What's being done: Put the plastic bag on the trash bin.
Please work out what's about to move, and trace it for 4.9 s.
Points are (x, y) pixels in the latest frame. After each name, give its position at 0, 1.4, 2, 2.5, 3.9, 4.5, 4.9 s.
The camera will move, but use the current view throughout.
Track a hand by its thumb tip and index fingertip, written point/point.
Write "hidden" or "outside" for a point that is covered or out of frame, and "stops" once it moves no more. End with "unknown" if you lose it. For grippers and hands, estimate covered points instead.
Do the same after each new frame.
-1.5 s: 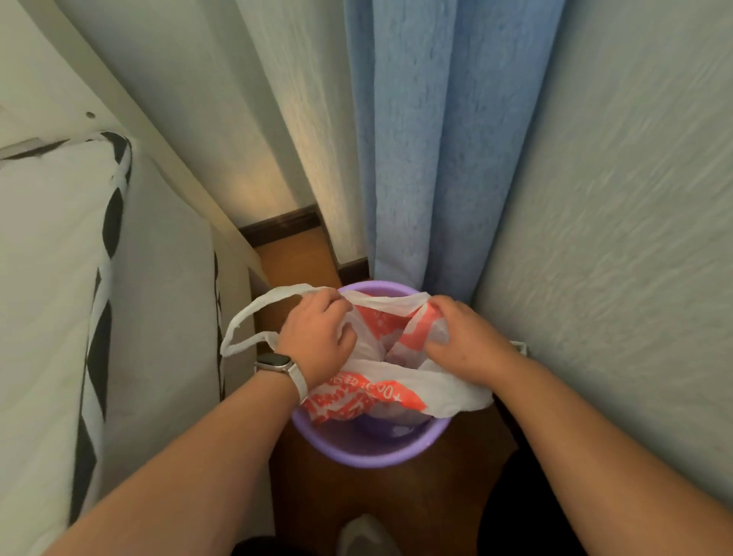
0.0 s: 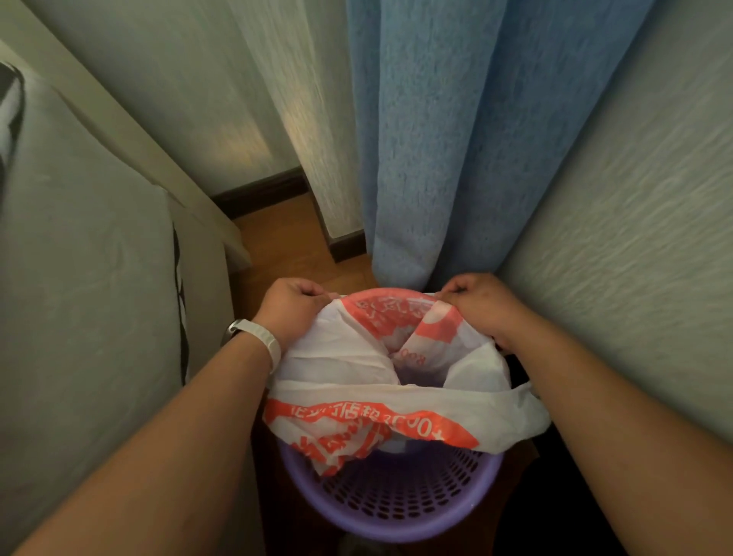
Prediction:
white plastic bag with red print: (395, 373) (379, 338) (376, 331) (381, 355) (376, 342) (378, 337) (376, 344)
left hand: (336, 292)/(338, 302) (322, 271)/(313, 253) (341, 386)/(332, 366) (314, 446)/(311, 435) (322, 339)/(299, 294) (301, 326)/(304, 305) (386, 432)/(375, 380)
right hand: (434, 296)/(437, 305) (444, 285)/(435, 264) (415, 393)/(419, 356) (458, 441)/(450, 442) (426, 340)/(447, 281) (442, 315)/(452, 284) (436, 383)/(435, 319)

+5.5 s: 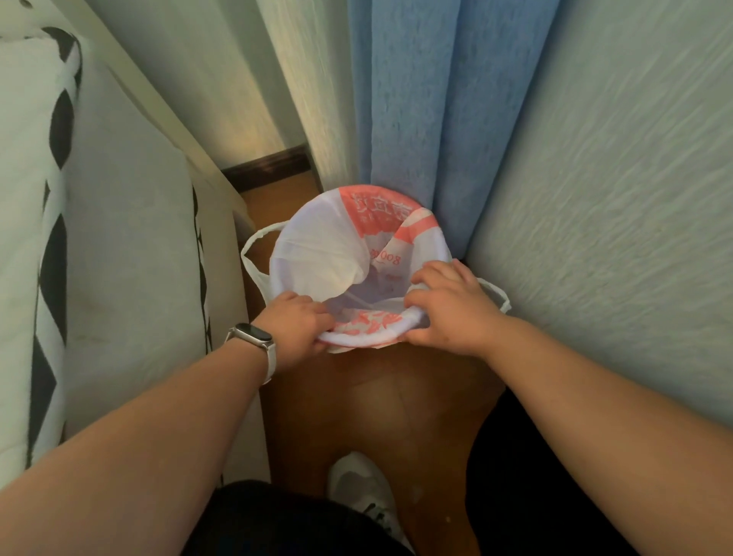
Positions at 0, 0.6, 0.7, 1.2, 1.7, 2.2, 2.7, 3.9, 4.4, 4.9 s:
white plastic bag with red print: (361, 266) (352, 249) (351, 245) (358, 229) (337, 192) (299, 147) (326, 147) (316, 140) (316, 131) (310, 142)
purple perforated trash bin: (362, 275) (355, 266) (354, 264) (349, 300) (347, 319) (334, 285) (344, 274) (325, 275) (327, 275) (314, 282)
left hand: (336, 335)/(342, 323) (373, 311)/(369, 304) (357, 306)/(353, 305) (329, 234)/(333, 241) (320, 184)/(315, 188) (262, 112)/(244, 149) (287, 117)/(256, 134) (291, 110)/(295, 112) (266, 90)/(263, 110) (274, 111)/(263, 124)
right hand: (401, 330)/(402, 304) (386, 306)/(388, 285) (383, 305)/(384, 276) (385, 242)/(400, 195) (357, 166)/(379, 149) (324, 110)/(350, 53) (364, 95)/(395, 66) (328, 114)/(359, 109) (369, 105)/(390, 86) (334, 125)/(355, 108)

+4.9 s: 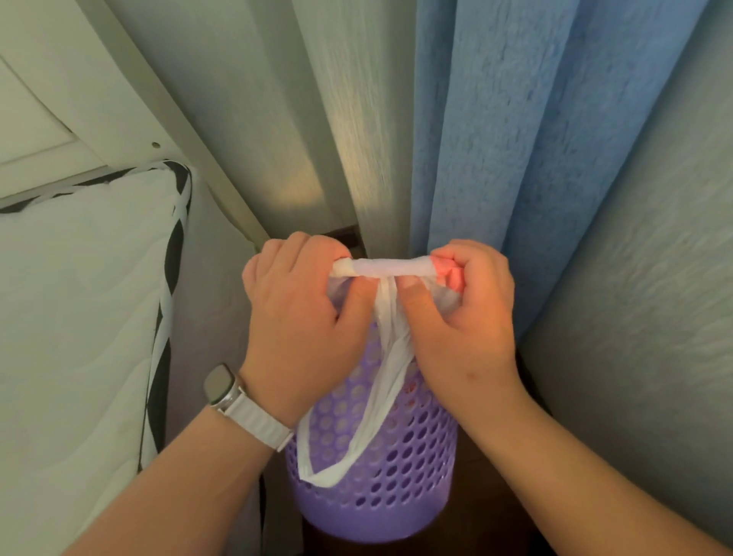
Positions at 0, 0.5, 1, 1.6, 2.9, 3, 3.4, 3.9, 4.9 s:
white plastic bag with red print: (387, 289) (392, 285) (406, 281) (395, 278) (397, 269) (395, 265) (383, 267) (396, 262) (399, 255)
purple perforated trash bin: (376, 401) (388, 388) (391, 399) (397, 388) (398, 400) (392, 395) (374, 394) (390, 393) (386, 390)
left hand: (359, 266)/(345, 270) (343, 256)/(334, 262) (384, 267)/(360, 256) (354, 259)/(337, 260) (361, 253)/(346, 270) (363, 255)/(353, 262) (351, 264)/(350, 268) (354, 260)/(357, 252) (371, 263)/(362, 244)
right hand: (412, 279)/(429, 258) (452, 263)/(457, 229) (443, 261)/(459, 256) (454, 263)/(464, 243) (450, 264)/(471, 248) (449, 264)/(469, 247) (415, 274)/(438, 250) (454, 264)/(467, 253) (443, 261)/(459, 237)

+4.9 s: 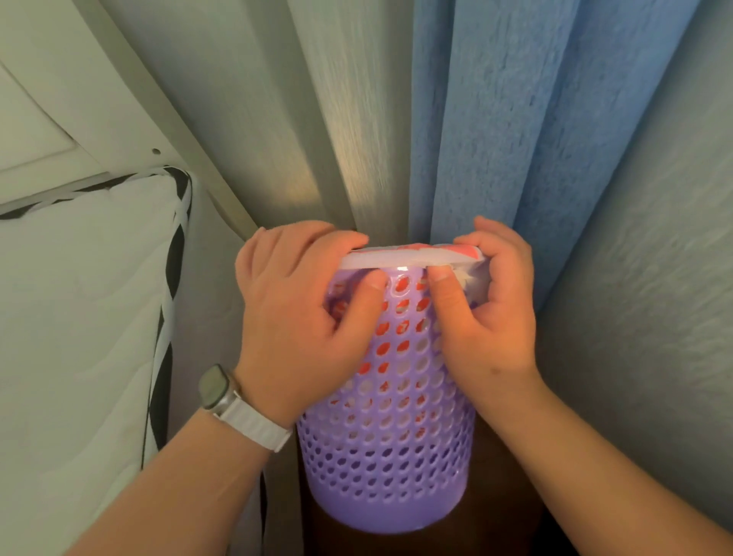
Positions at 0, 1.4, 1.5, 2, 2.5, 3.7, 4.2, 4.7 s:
white plastic bag with red print: (399, 259) (384, 274) (384, 272) (395, 272) (384, 284) (386, 282) (396, 282) (392, 277)
purple perforated trash bin: (387, 392) (373, 398) (369, 389) (391, 400) (371, 381) (382, 387) (388, 406) (388, 384)
left hand: (371, 267)/(362, 248) (364, 268)/(351, 271) (350, 262)/(343, 269) (402, 289)/(391, 253) (348, 268)/(348, 272) (354, 271)/(355, 278) (381, 278)/(381, 273) (359, 273)/(359, 279)
right hand: (442, 265)/(457, 241) (413, 283)/(434, 252) (430, 276)/(453, 236) (430, 270)/(450, 250) (426, 280)/(443, 240) (435, 281)/(443, 247) (417, 281)/(433, 269) (447, 278)/(451, 257)

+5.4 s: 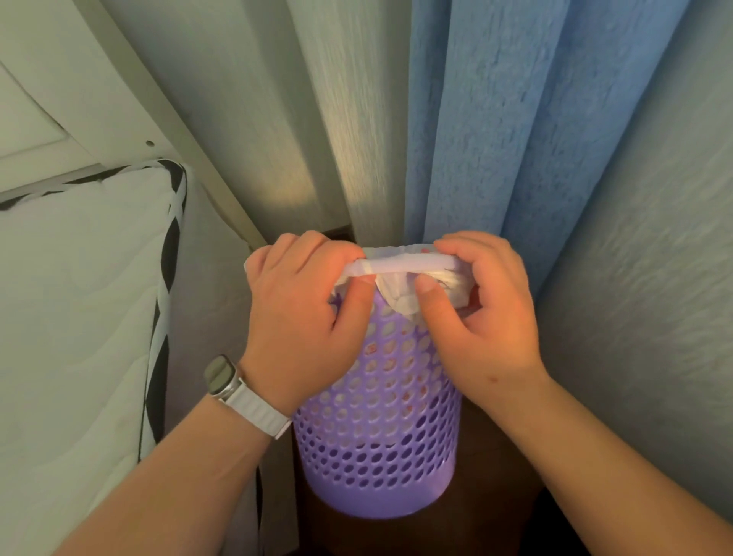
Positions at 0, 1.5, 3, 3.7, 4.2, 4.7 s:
white plastic bag with red print: (392, 273) (405, 278) (402, 278) (408, 282) (398, 283) (405, 280)
purple perforated trash bin: (380, 385) (404, 395) (397, 397) (405, 395) (385, 390) (401, 400)
left hand: (359, 264)/(358, 268) (399, 282)/(387, 252) (389, 274)/(397, 268) (388, 286)/(392, 259) (391, 283)/(395, 270) (394, 278)/(380, 276)
right hand: (427, 275)/(434, 245) (442, 268)/(456, 250) (414, 279)/(429, 266) (435, 277)/(448, 270) (418, 293)/(431, 267) (446, 278)/(452, 274)

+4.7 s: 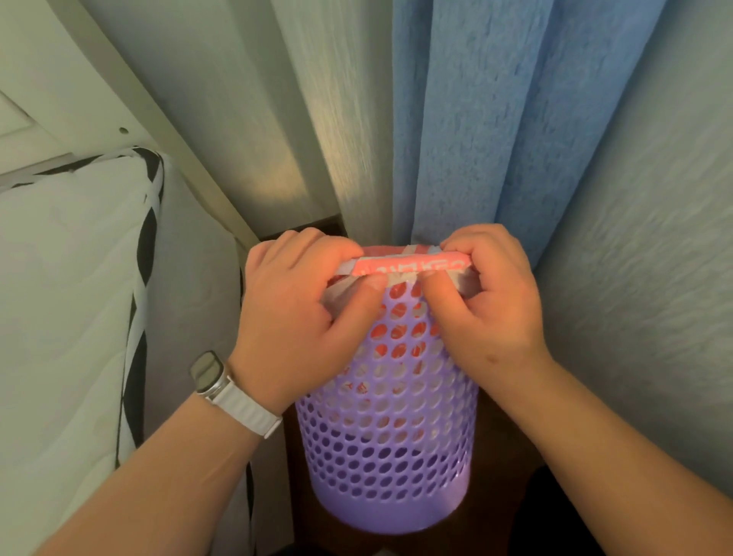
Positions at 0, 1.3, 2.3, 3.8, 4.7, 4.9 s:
white plastic bag with red print: (389, 267) (377, 260) (375, 261) (387, 266) (372, 292) (370, 298)
purple perforated trash bin: (387, 390) (371, 376) (371, 374) (380, 365) (379, 336) (378, 329)
left hand: (377, 265)/(363, 264) (367, 260)/(356, 250) (362, 263)/(362, 258) (365, 270)/(362, 272) (382, 356)/(375, 353) (371, 378)/(368, 372)
right hand: (431, 264)/(438, 260) (396, 264)/(409, 251) (387, 266)/(399, 246) (424, 271)/(437, 269) (422, 345)/(423, 333) (418, 357)/(418, 351)

